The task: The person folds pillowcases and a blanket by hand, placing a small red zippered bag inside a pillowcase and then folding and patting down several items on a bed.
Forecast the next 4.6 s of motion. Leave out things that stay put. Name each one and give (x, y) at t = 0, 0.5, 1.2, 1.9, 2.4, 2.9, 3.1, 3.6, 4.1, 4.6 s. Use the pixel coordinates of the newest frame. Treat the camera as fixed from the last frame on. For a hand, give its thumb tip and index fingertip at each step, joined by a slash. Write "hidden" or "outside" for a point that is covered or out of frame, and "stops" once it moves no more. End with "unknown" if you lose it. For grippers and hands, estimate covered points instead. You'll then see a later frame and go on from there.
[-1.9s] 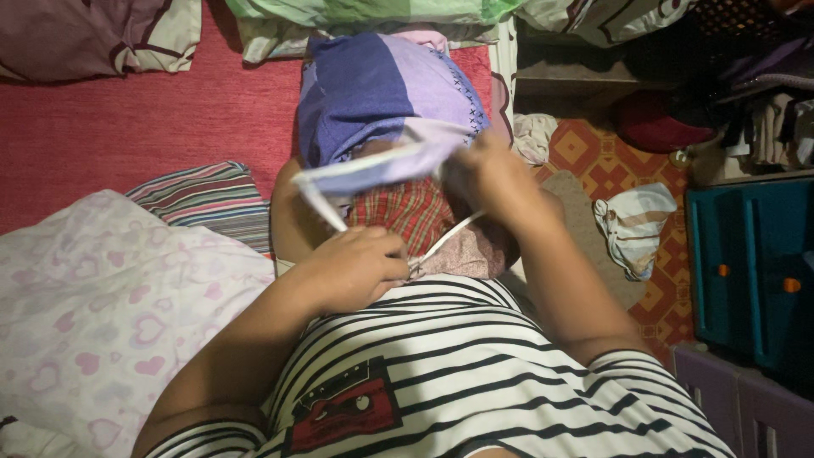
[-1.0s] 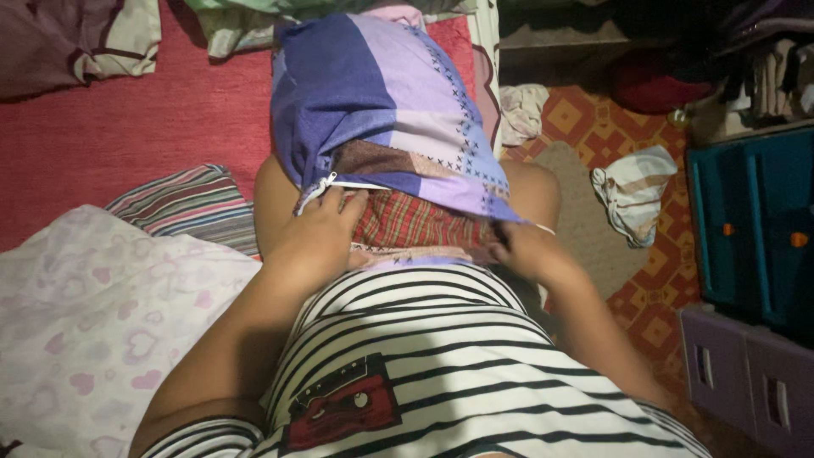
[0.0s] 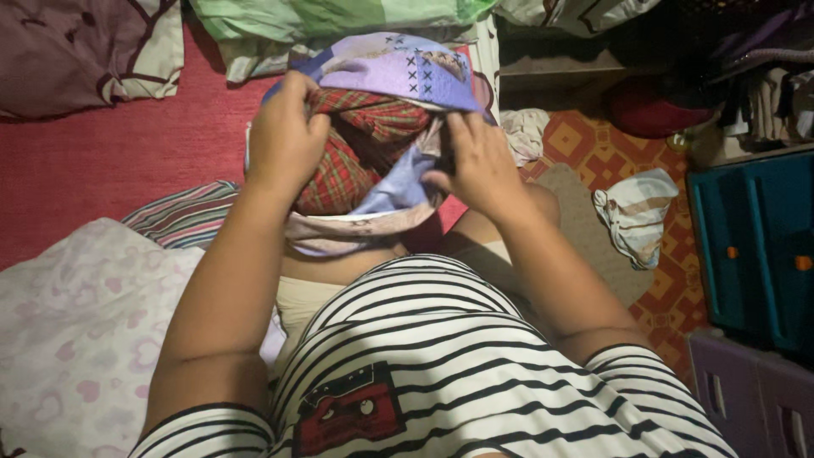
purple patchwork pillowcase: (388, 74) (376, 54) (368, 86) (374, 72) (413, 138) (422, 153) (427, 150) (422, 105) (407, 120) (387, 135)
red plaid zippered bag: (359, 146) (333, 128) (406, 201) (435, 170) (544, 171) (559, 159) (563, 163) (528, 122) (487, 74) (471, 83)
left hand: (319, 114)/(310, 93) (249, 111)/(239, 95) (333, 165)/(333, 165) (338, 93)/(329, 86) (448, 180)/(437, 184) (378, 86)/(370, 98) (384, 90)/(388, 93) (435, 112)/(440, 38) (395, 144)/(403, 129) (392, 72)/(367, 78)
right hand: (433, 175)/(456, 107) (443, 120)/(426, 92) (435, 167)/(435, 153) (489, 173)/(471, 160) (592, 156)/(585, 151) (491, 159)/(497, 128) (493, 154)/(501, 127) (425, 159)/(421, 136) (418, 106)/(422, 70) (375, 107)/(367, 67)

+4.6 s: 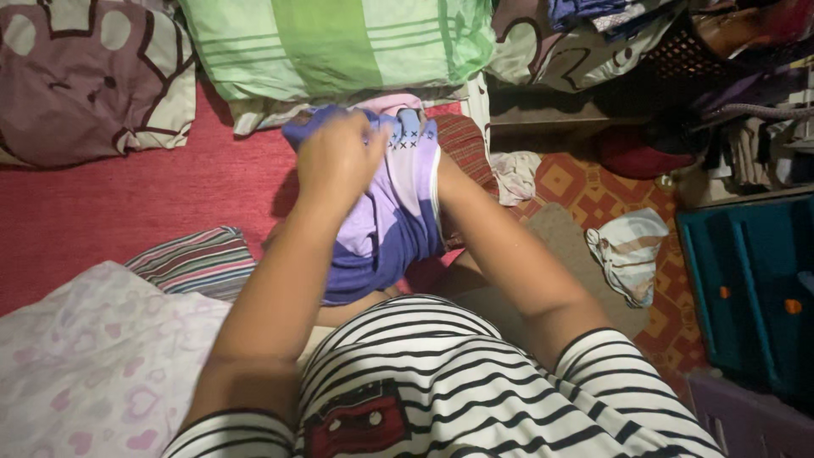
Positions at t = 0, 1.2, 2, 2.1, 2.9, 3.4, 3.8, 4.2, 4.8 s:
purple patchwork pillowcase: (384, 204) (398, 225) (427, 211) (428, 211) (406, 245) (410, 193) (399, 155) (405, 146) (413, 141)
red plaid zippered bag: (464, 155) (489, 166) (511, 237) (512, 236) (477, 199) (483, 183) (489, 186) (505, 157) (523, 156)
left hand: (389, 151)/(366, 153) (362, 166)/(360, 168) (385, 202)/(376, 190) (389, 212)/(381, 187) (417, 233)/(409, 215) (397, 215)/(404, 204) (444, 204)/(429, 154) (446, 201)/(436, 155) (448, 199)/(450, 151)
right hand: (373, 177)/(366, 140) (430, 213)/(423, 173) (478, 201)/(471, 165) (483, 196)/(475, 166) (491, 177)/(500, 158) (541, 141)/(550, 133) (533, 156)/(550, 138) (492, 197)/(498, 170) (483, 226)/(497, 205)

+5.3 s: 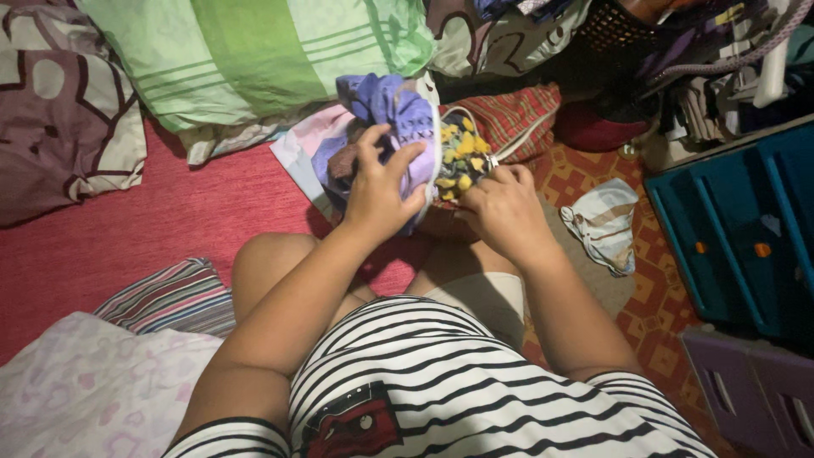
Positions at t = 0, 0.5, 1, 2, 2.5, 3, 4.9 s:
purple patchwork pillowcase: (388, 134) (409, 159) (405, 157) (397, 164) (372, 161) (375, 159) (398, 63)
red plaid zippered bag: (490, 146) (524, 158) (515, 161) (504, 162) (493, 170) (494, 169) (495, 180)
left hand: (422, 189)/(420, 145) (461, 212)/(465, 202) (424, 161)/(438, 168) (390, 168)/(398, 150) (355, 155)/(371, 146) (356, 155)/(382, 142) outside
right hand: (458, 216)/(466, 202) (477, 223)/(473, 216) (460, 218)/(472, 173) (436, 224)/(446, 189) (439, 205)/(422, 174) (413, 210)/(411, 177) (444, 206)/(443, 191)

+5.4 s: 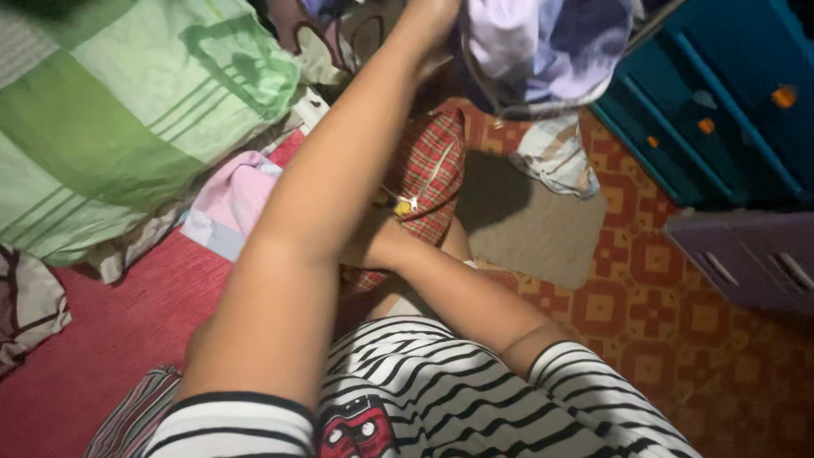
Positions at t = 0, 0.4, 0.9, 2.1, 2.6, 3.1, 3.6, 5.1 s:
purple patchwork pillowcase: (541, 51) (259, 290) stops
red plaid zippered bag: (417, 184) (380, 184) (358, 187) (272, 222) (260, 228) (247, 230) (252, 253) (239, 260)
left hand: outside (300, 159)/(290, 150) (314, 249)/(296, 252) (119, 287)/(123, 269) (94, 290)/(92, 284) (40, 260)/(39, 266) (282, 240)/(262, 217) (300, 229)/(291, 230)
right hand: (315, 243)/(310, 209) (325, 237)/(320, 224) (313, 229)/(301, 215) (323, 175)/(297, 164) (344, 153)/(333, 140) (326, 144)/(325, 138) (311, 176)/(311, 170) (317, 207)/(311, 196)

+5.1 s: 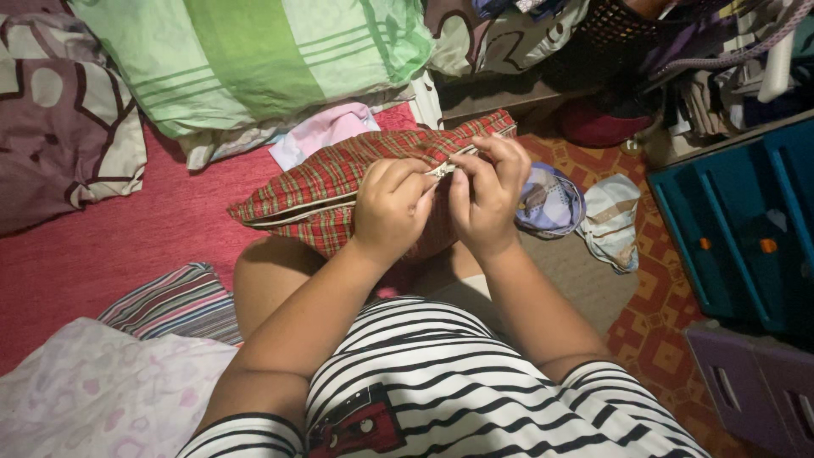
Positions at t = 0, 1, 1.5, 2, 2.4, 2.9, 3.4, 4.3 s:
red plaid zippered bag: (369, 191) (397, 180) (365, 200) (360, 210) (356, 212) (357, 211) (426, 164) (418, 160)
left hand: (433, 186)/(429, 183) (388, 168)/(384, 168) (494, 164)/(486, 136) (473, 130)/(469, 132) (460, 139)/(452, 150) (440, 146)/(432, 157) (326, 163)/(319, 162) (288, 148)/(254, 114)
right hand: (456, 173)/(458, 160) (558, 117)/(561, 125) (519, 114)/(525, 120) (485, 145)/(490, 119) (466, 154)/(468, 135) (496, 134)/(500, 125) (607, 105)/(617, 96) (588, 102)/(615, 84)

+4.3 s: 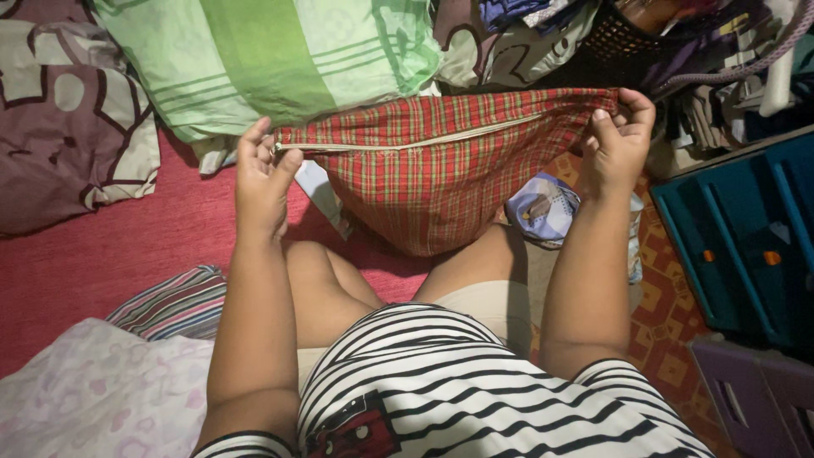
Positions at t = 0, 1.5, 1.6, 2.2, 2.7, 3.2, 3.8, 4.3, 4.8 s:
red plaid zippered bag: (426, 168) (415, 38) (403, 43) (398, 62) stops
white pastel-print pillowcase: hidden outside outside (398, 116) (373, 158) (399, 212) (408, 193) (429, 203) (404, 160)
left hand: (298, 155)/(266, 121) (329, 107)/(313, 95) (332, 99)/(327, 89) (360, 142)/(367, 132) (304, 136)/(316, 113) (374, 171)/(370, 176) (357, 183)/(360, 185) (368, 232)/(380, 221) (278, 120)/(300, 91)
right hand: (598, 112)/(626, 94) outside (482, 28)/(479, 38) (394, 157)/(400, 129) (450, 158)/(469, 135) (428, 174)/(425, 165) (459, 167)/(457, 146) (535, 122)/(511, 105) (535, 133)/(523, 93)

